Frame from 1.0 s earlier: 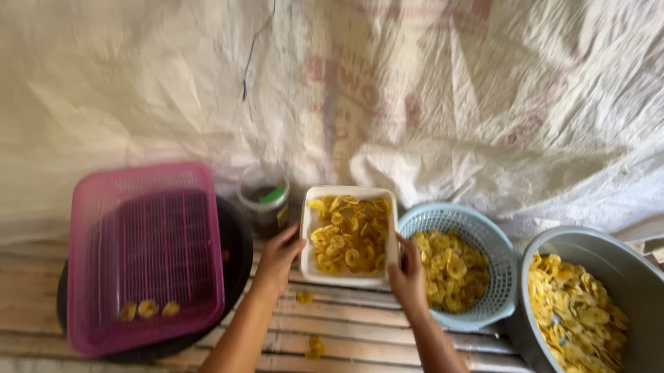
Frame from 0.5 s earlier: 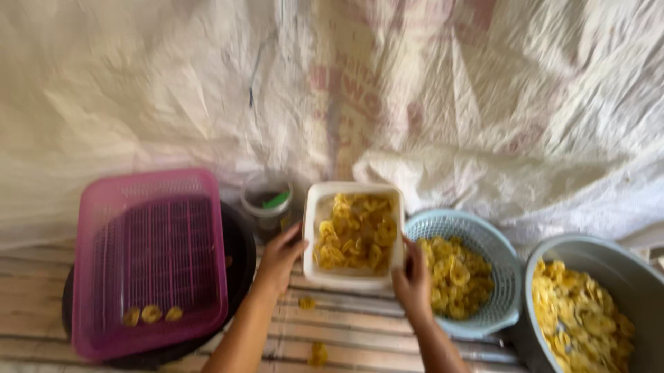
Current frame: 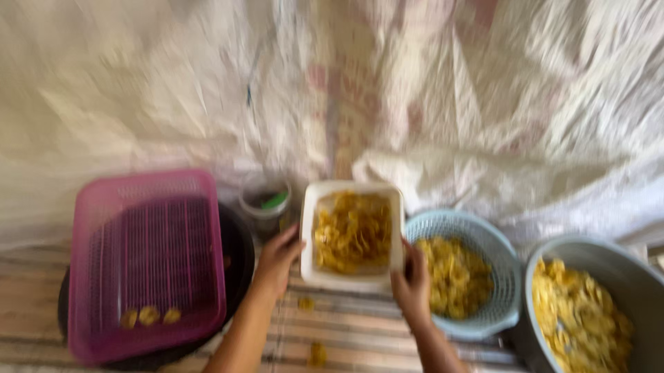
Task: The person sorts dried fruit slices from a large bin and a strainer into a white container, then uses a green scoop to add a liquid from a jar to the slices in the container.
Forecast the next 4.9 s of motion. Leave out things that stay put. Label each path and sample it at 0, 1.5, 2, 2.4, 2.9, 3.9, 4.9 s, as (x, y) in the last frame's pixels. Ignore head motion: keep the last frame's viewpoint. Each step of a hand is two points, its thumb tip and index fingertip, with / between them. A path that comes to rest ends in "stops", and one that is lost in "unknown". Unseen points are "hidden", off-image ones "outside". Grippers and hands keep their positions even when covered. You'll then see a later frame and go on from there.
white square container of fruit slices: (352, 234) (353, 242) (352, 237) (350, 243) (352, 249) (350, 248) (456, 237)
left hand: (304, 251)/(302, 233) (306, 249)/(301, 230) (305, 243)/(301, 225) (303, 250)/(301, 233) (304, 256)/(302, 239) (305, 261)/(304, 243) (375, 248)/(372, 217)
right hand: (397, 268)/(401, 237) (399, 268)/(402, 237) (399, 264)/(405, 233) (397, 278)/(399, 248) (399, 281)/(401, 250) (400, 284)/(402, 254) (500, 266)/(508, 235)

